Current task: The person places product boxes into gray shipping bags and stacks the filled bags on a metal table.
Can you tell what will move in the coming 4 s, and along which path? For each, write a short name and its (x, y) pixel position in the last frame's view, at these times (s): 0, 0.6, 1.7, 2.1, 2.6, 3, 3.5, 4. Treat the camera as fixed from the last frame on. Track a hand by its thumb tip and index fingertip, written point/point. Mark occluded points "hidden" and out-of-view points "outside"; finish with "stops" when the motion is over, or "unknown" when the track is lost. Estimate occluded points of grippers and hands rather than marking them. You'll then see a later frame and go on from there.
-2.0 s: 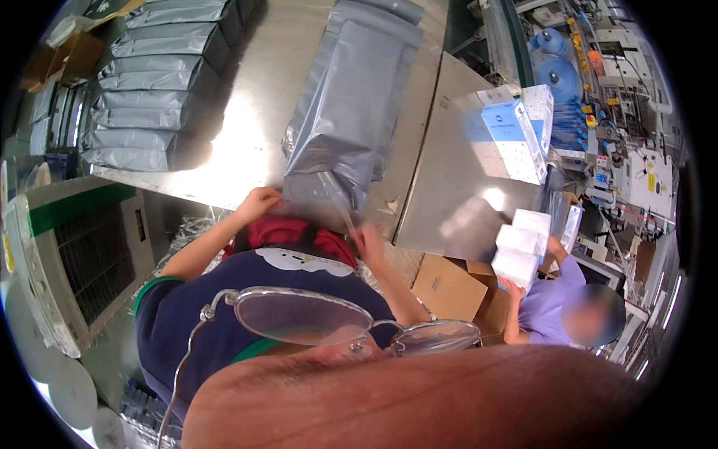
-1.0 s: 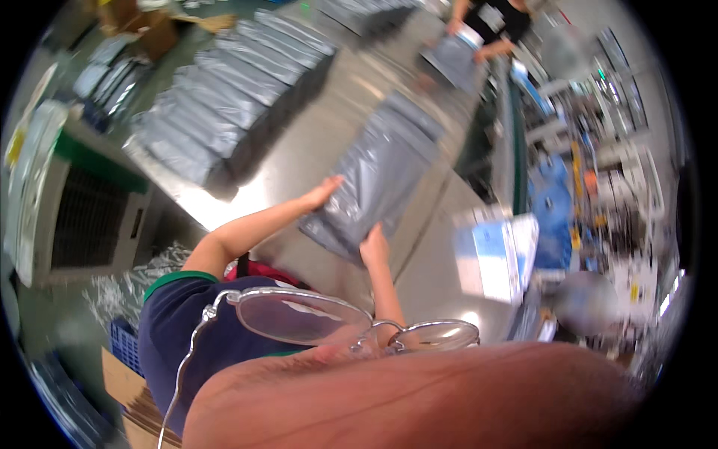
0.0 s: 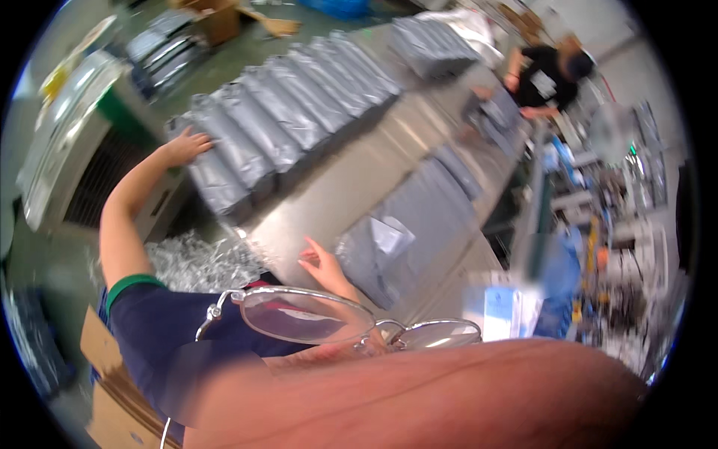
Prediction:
gray shipping bag: (210, 172) (235, 131) stops
gray shipping bag: (406, 233) (406, 233) (409, 216) (417, 212) (413, 209) (387, 238) (383, 250) (381, 248)
blue and white product box: (501, 312) (508, 312) (350, 283) (340, 283) (340, 287) (340, 287) hidden hidden
left hand: (187, 159)/(208, 146) (221, 101)/(239, 87) (360, 228)/(364, 223) (380, 229)/(377, 227) (373, 228)/(375, 223) (318, 254)/(318, 252) (310, 276)/(304, 271) (306, 280)/(301, 283)
right hand: (303, 265)/(308, 240) (482, 308)/(508, 304) (394, 273)/(417, 261) (387, 250)/(406, 241) (406, 258)/(425, 251) (372, 294)/(371, 291) (340, 335)/(344, 334) (337, 303)/(339, 305)

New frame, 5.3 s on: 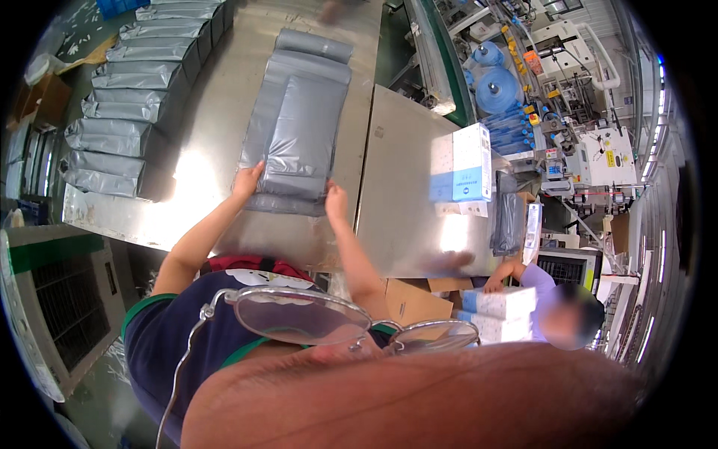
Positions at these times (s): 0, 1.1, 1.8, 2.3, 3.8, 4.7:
gray shipping bag: (301, 140) (104, 217) (96, 194) stops
gray shipping bag: hidden (283, 140) (283, 140) (283, 140) (294, 111) (287, 130)
blue and white product box: (471, 163) (471, 163) (467, 163) (428, 159) (269, 207) hidden
left hand: (260, 164)/(257, 178) (77, 196)/(79, 181) (218, 229)/(224, 225) (209, 195)/(212, 190) (246, 157)/(245, 157) (230, 206)/(229, 213)
right hand: (332, 181)/(329, 190) (231, 229)/(230, 190) (469, 181)/(494, 182) (438, 183)/(463, 168) (315, 171)/(315, 170) (232, 198)/(235, 191)

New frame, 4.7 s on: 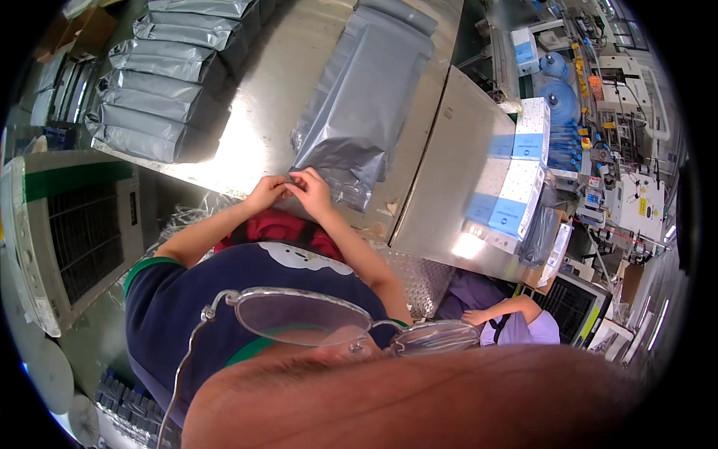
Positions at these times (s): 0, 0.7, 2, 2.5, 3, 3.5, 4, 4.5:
gray shipping bag: (357, 118) (361, 113) outside outside outside stops
blue and white product box: (532, 131) (532, 131) (532, 131) (532, 131) (507, 120) (486, 115) (340, 172) (337, 183)
left hand: (289, 187)/(288, 193) (300, 150)/(306, 146) outside outside unknown
right hand: (295, 183)/(298, 176) (380, 189)/(379, 181) (370, 86)/(395, 68) (412, 182)/(426, 176) (510, 144)/(516, 118) (493, 124)/(507, 105) (384, 132)/(384, 123) (399, 138)/(410, 130)

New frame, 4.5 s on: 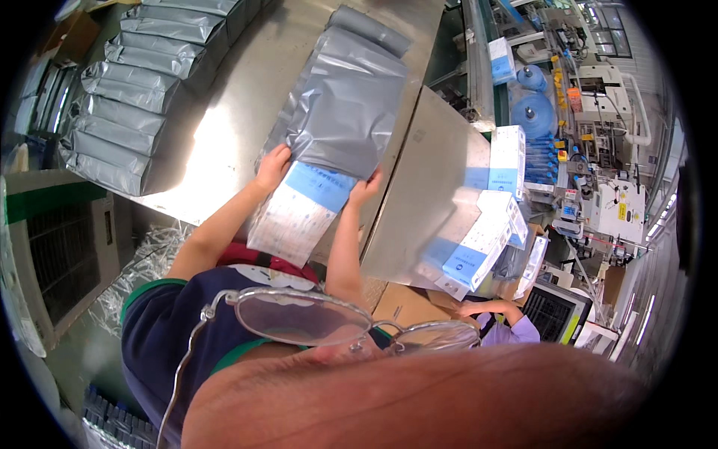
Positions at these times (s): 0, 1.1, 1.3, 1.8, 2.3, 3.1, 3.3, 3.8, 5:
gray shipping bag: (342, 118) (326, 134) (313, 149) (314, 154) (316, 158) (317, 124) (308, 132) (309, 130) hidden
blue and white product box: (301, 213) (306, 200) hidden hidden hidden hidden hidden hidden hidden
blue and white product box: hidden hidden hidden hidden (502, 161) (502, 161) (502, 161) (481, 164) (438, 138)
left hand: (289, 159)/(289, 155) (255, 200)/(252, 194) (258, 215)/(248, 212) (249, 226)/(249, 232) (233, 216)/(246, 201) (271, 135)/(277, 127) (286, 138)/(282, 137) (301, 130)/(292, 85) (286, 103)/(289, 98)
right hand: (368, 169)/(380, 161) (324, 232)/(328, 224) (313, 270)/(319, 260) (262, 226)/(264, 215) (337, 295)/(335, 286) (328, 188)/(344, 160) (336, 193)/(341, 161) (472, 152)/(485, 153) (462, 158)/(478, 140)

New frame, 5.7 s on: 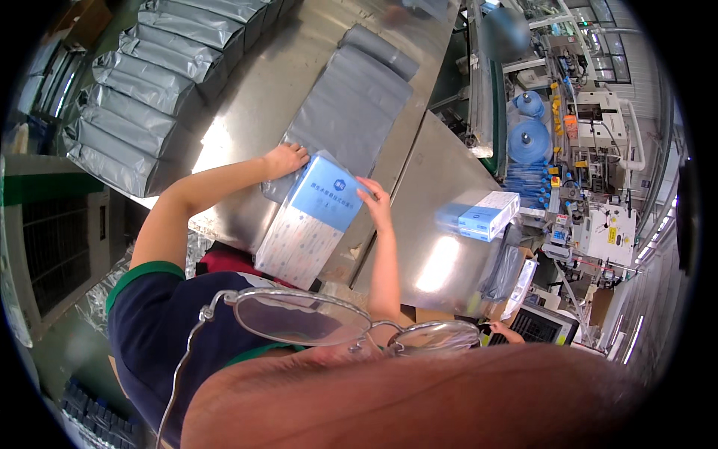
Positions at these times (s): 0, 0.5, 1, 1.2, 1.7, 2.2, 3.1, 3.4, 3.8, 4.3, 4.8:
gray shipping bag: (342, 123) (347, 113) (333, 130) (306, 187) (318, 166) (325, 166) (336, 150) (332, 157) (337, 154) outside outside
blue and white product box: (489, 216) (489, 216) (489, 216) (489, 216) (489, 216) (489, 216) (489, 216) (489, 216) (452, 206) (403, 196) (373, 199)
left hand: (295, 165)/(302, 157) (317, 152)/(318, 149) (274, 178)/(274, 176) (247, 231)/(248, 229) (256, 232)/(251, 237) (243, 217)/(257, 203) (287, 151)/(283, 143) (294, 159)/(288, 142) (335, 150)/(318, 115) outside (272, 87)/(284, 79)
right hand: (359, 191)/(361, 178) (357, 162)/(376, 151) (340, 204)/(341, 202) (315, 258)/(316, 252) (287, 251)/(292, 243) (334, 302)/(336, 286) (336, 202)/(359, 175) (402, 187)/(412, 177) (462, 196)/(487, 196) (427, 229)/(445, 199) (403, 223)/(403, 216)

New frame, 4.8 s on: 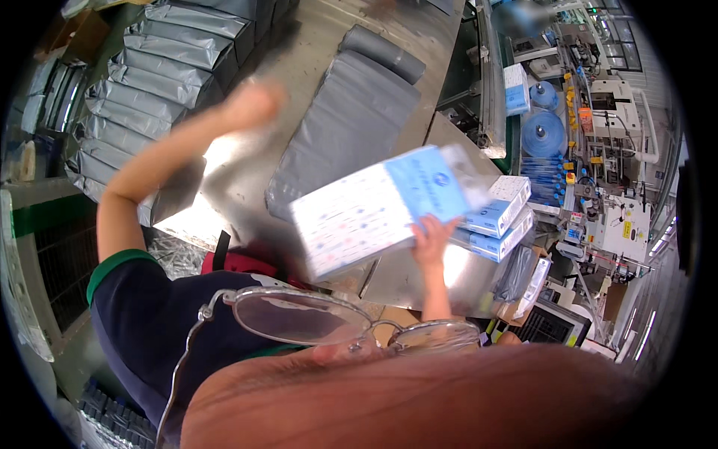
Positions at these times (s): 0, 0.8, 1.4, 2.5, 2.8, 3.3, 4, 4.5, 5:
gray shipping bag: (342, 135) (355, 126) (327, 173) (331, 176) (336, 166) (332, 147) (222, 14) (194, 7) (194, 7)
blue and white product box: (381, 210) (307, 235) (299, 241) hidden hidden hidden hidden hidden hidden
blue and white product box: (497, 204) (497, 204) (497, 204) (497, 204) (497, 204) (497, 204) (461, 213) (343, 216) (305, 230)
left hand: (271, 98)/(282, 89) (330, 159)/(324, 154) (268, 216)/(268, 215) (261, 229)/(275, 220) (280, 202)/(280, 201) (291, 161)/(292, 149) (154, 21)/outside (269, 138)/(276, 130) (324, 150)/(318, 147)
right hand: (413, 229)/(414, 223) (349, 170)/(361, 158) (335, 237)/(336, 233) (354, 297)/(350, 283) (357, 238)/(355, 231) (340, 203)/(363, 184) (467, 230)/(472, 209) (386, 201)/(395, 185) (346, 170)/(362, 147)

